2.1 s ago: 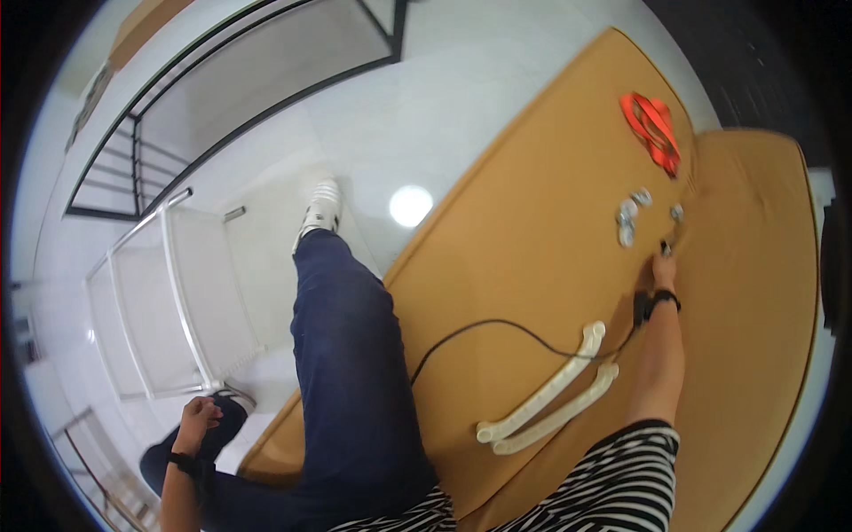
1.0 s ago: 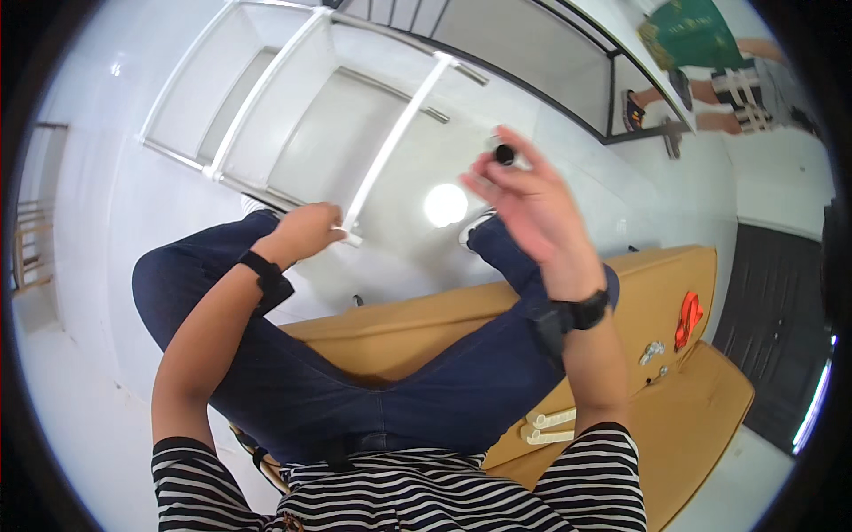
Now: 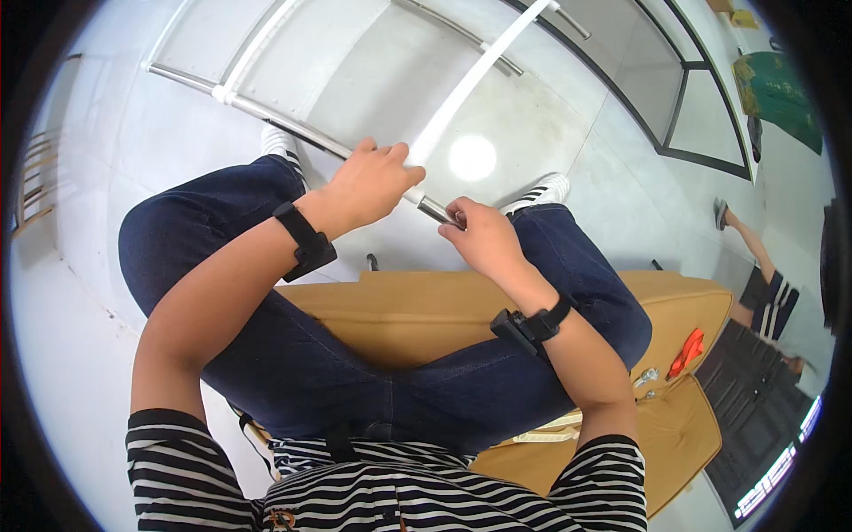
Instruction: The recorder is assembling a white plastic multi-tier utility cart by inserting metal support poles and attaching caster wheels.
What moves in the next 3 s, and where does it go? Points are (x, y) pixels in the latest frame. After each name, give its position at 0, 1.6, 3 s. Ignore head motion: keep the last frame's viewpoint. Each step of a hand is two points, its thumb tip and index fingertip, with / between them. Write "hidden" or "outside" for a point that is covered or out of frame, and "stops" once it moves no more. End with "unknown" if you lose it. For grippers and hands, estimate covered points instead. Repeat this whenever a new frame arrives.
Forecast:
white plastic multi-tier cart: (349, 66) (346, 61) (347, 8)
short metal pole with black cap: (439, 213) (455, 177) (465, 134)
left hand: (389, 193)/(410, 179) (398, 160)/(421, 147) (409, 118)/(436, 96)
right hand: (444, 227)/(454, 215) (455, 193)/(464, 167) (458, 155)/(474, 109)

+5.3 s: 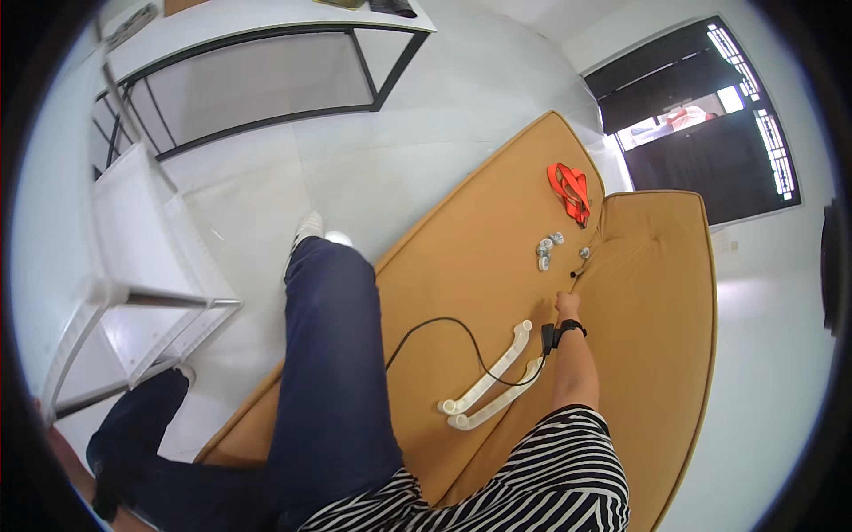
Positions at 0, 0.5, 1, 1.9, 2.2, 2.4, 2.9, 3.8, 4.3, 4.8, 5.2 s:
white plastic multi-tier cart: hidden hidden (93, 263) (76, 278) (79, 284) (79, 285) (75, 283) (82, 278) (73, 254) (95, 250) (83, 265)
short metal pole with black cap: (576, 271) (576, 271) (567, 267) (232, 161) (204, 157) (202, 174) (205, 204) (124, 200) (97, 235) (121, 180) (147, 158)
right hand: (556, 290)/(555, 291) (558, 279)/(577, 271) (560, 264)/(566, 262) (171, 153)/(173, 132) (106, 142)/(100, 158) (80, 157)/(77, 170) (63, 195)/(72, 232) (60, 216)/(76, 237) (322, 179)/(332, 159) (521, 257)/(546, 249) (529, 262)/(540, 257)

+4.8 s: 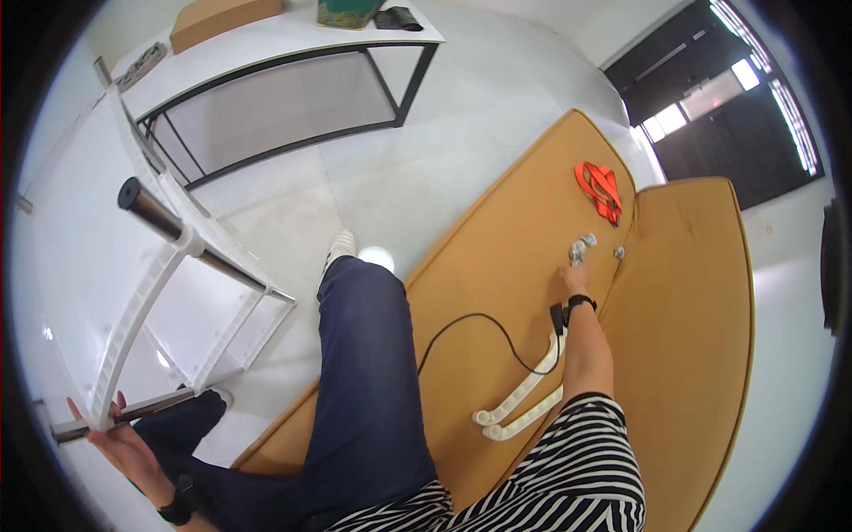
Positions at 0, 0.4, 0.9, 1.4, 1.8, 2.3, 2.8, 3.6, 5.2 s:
white plastic multi-tier cart: (133, 273) (121, 286) (111, 265) stops
short metal pole with black cap: (152, 211) (172, 193) (161, 199) stops
white caster wheel: (575, 259) (576, 266) (447, 297) hidden hidden hidden hidden hidden hidden
left hand: (86, 436)/(78, 395) (90, 438)/(83, 390) (78, 451)/(83, 453) unknown
right hand: (563, 266)/(588, 256) (571, 271)/(581, 265) (507, 213)/(503, 209) unknown

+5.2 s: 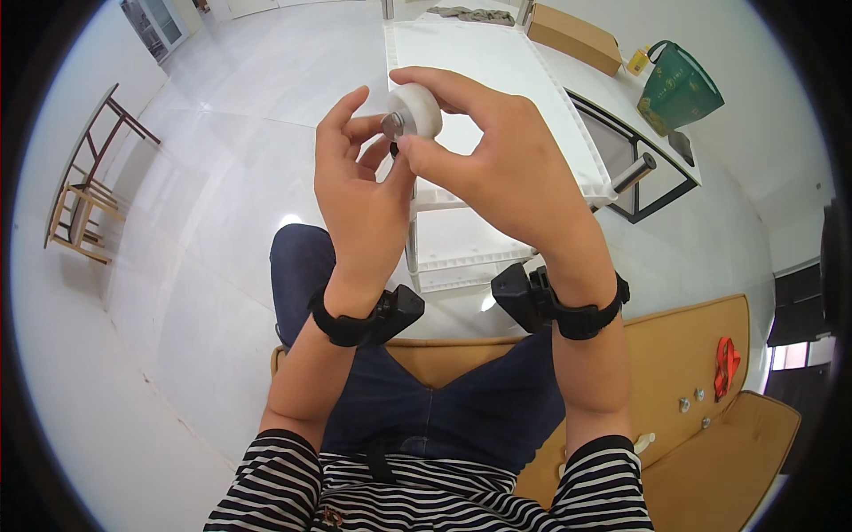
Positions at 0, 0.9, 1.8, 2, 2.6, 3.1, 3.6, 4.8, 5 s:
left hand: (413, 143)/(368, 94) (412, 146)/(368, 105) (411, 152)/(364, 103) (410, 152)/(385, 101) (406, 148)/(371, 110) (416, 147)/(371, 92) (423, 144)/(390, 95) (405, 147)/(389, 103) (417, 150)/(398, 100)

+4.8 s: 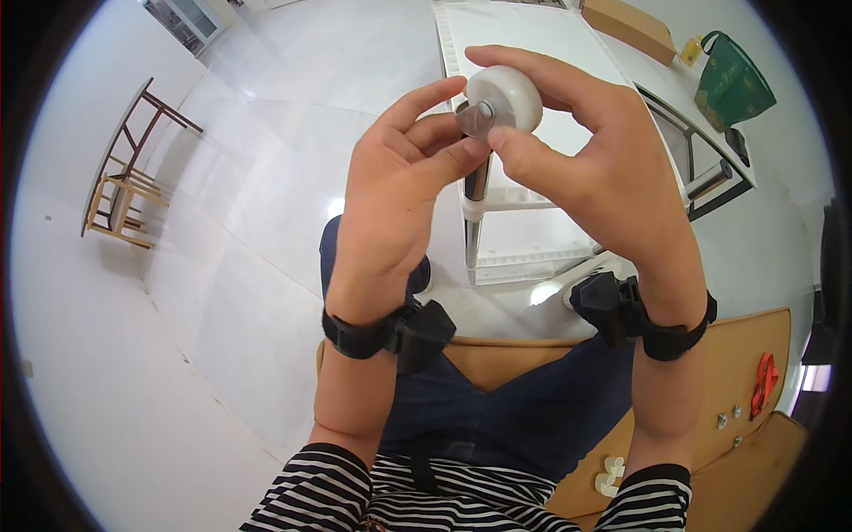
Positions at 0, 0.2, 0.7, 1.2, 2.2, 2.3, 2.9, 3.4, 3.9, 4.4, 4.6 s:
white caster wheel: (501, 105) (502, 104) (498, 103) (504, 104) (504, 105) (506, 102) (514, 103) (474, 85) (454, 90) (447, 104) (423, 109)
left hand: (479, 139)/(456, 87) (494, 144)/(468, 84) (495, 134)/(439, 76) (476, 142)/(431, 80) (493, 153)/(448, 99) (500, 153)/(451, 107) (493, 149)/(477, 126) (382, 141)/(391, 115) (365, 144)/(372, 124) (362, 150)/(360, 130) (381, 163)/(376, 136)
right hand: (518, 144)/(487, 66) (518, 144)/(489, 65) (511, 137)/(493, 55) (525, 143)/(491, 78) (517, 142)/(486, 72) (521, 142)/(487, 74) (524, 144)/(500, 70) (467, 155)/(460, 132) (442, 151)/(436, 121) (439, 141)/(443, 135) (410, 134)/(422, 125)

